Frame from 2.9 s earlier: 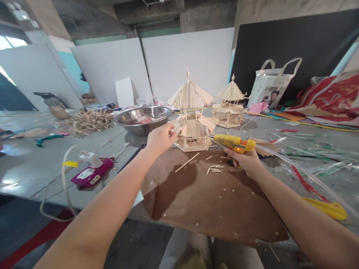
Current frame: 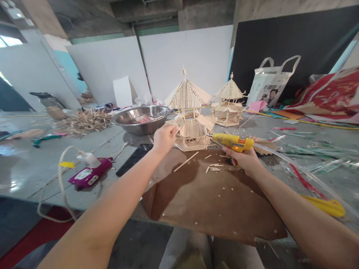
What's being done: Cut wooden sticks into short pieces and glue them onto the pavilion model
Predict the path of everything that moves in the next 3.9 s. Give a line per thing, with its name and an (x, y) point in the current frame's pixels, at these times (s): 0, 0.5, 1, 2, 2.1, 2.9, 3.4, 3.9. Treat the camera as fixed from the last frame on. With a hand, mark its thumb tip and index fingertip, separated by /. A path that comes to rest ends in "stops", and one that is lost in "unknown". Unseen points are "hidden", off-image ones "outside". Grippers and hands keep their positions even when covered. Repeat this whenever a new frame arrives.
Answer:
yellow hot glue gun: (233, 142) (234, 142) (233, 141) (241, 138) (241, 138) (241, 138) (239, 139) (237, 139)
left hand: (176, 128)/(176, 136) (174, 126)/(174, 124) (183, 145)/(182, 142) (178, 137)/(177, 137) (178, 136)/(176, 137) (205, 163)/(206, 164) (215, 169)/(215, 169) (221, 170)/(219, 170)
right hand: (222, 148)/(228, 151) (223, 148)/(228, 149) (223, 147)/(229, 151) (229, 143)/(232, 145) (229, 143)/(231, 145) (229, 143)/(231, 145) (227, 144)/(230, 146) (226, 146)/(230, 147)

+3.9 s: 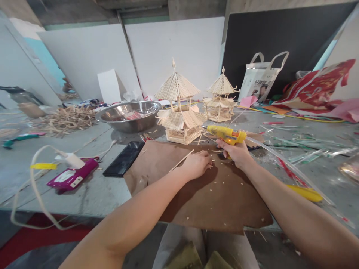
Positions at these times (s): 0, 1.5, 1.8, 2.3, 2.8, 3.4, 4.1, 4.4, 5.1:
yellow hot glue gun: (227, 134) (221, 138) stops
short wooden stick piece: hidden (194, 140) (194, 138) (194, 138) (194, 138) (195, 138) (194, 138) (194, 138) (188, 134)
left hand: (212, 166)/(210, 165) (192, 142)/(191, 147) (192, 141)/(191, 148) (192, 142)/(192, 147) (192, 142)/(192, 147) (191, 142)/(191, 147) (193, 141)/(191, 148) (192, 141)/(191, 147) (190, 136)/(188, 144)
right hand: (216, 141)/(220, 143) (217, 141)/(220, 148) (215, 143)/(220, 150) (214, 144)/(221, 151) (214, 144)/(221, 150) (214, 144)/(221, 150) stops

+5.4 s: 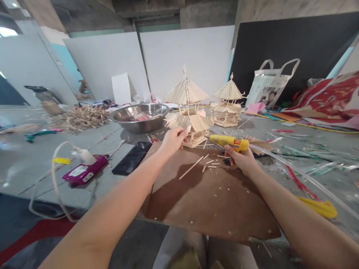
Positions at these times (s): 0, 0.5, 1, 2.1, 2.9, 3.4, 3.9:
yellow hot glue gun: (230, 142) (243, 136) (240, 136) (241, 137) (243, 136) stops
short wooden stick piece: (188, 129) (209, 141) (222, 147) hidden hidden hidden hidden
left hand: (188, 132)/(187, 139) (210, 148)/(207, 152) (223, 151)/(218, 156) (187, 119)/(185, 123) (188, 122)/(189, 123) stops
right hand: (224, 146)/(227, 151) (230, 143)/(232, 143) (230, 149)/(231, 144) (229, 149)/(231, 145) (231, 147)/(234, 144) stops

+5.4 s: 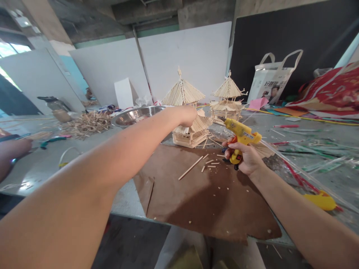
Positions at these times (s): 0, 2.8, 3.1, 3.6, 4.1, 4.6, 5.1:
yellow hot glue gun: (242, 134) (238, 135) (237, 135) (236, 135) stops

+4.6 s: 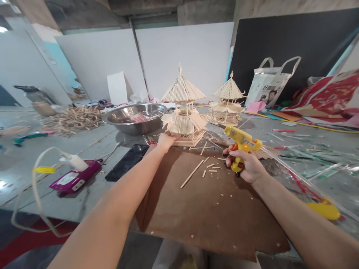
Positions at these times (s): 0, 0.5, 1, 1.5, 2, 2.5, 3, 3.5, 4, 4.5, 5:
yellow hot glue gun: (242, 140) (241, 140) (241, 139) (243, 139) (243, 141) (241, 142) (240, 142) (238, 145) (236, 145) (233, 147) (230, 149)
short wooden stick piece: (204, 173) (204, 173) (204, 173) (204, 173) (204, 173) hidden hidden hidden (201, 153) (195, 150) (201, 155)
left hand: (175, 138)/(174, 136) (175, 137)/(176, 135) (173, 139)/(172, 137) (170, 140)/(171, 137) (189, 166)/(191, 167) (209, 171)/(211, 170) (210, 172)/(207, 172) (205, 172)/(212, 169) (204, 155)/(204, 154) (197, 147)/(194, 154) (200, 152)/(198, 153)
right hand: (230, 153)/(231, 150) (230, 152)/(231, 149) (230, 151)/(231, 148) (231, 151)/(233, 148) (231, 149)/(231, 148) (229, 150)/(230, 149) (228, 152)/(229, 150) (225, 155)/(227, 154) (224, 156)/(224, 155) (223, 155)/(224, 155) (218, 157)/(222, 158)

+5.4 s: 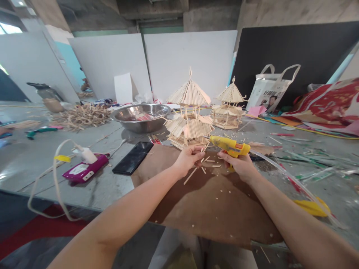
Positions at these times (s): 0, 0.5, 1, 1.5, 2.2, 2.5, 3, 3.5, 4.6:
left hand: (207, 153)/(204, 150) (206, 152)/(206, 150) (203, 149)/(199, 153) (201, 148)/(198, 149) (202, 148)/(198, 150) (202, 148)/(198, 150) (202, 148)/(199, 150) (202, 148)/(199, 149) (171, 128)/(176, 132)

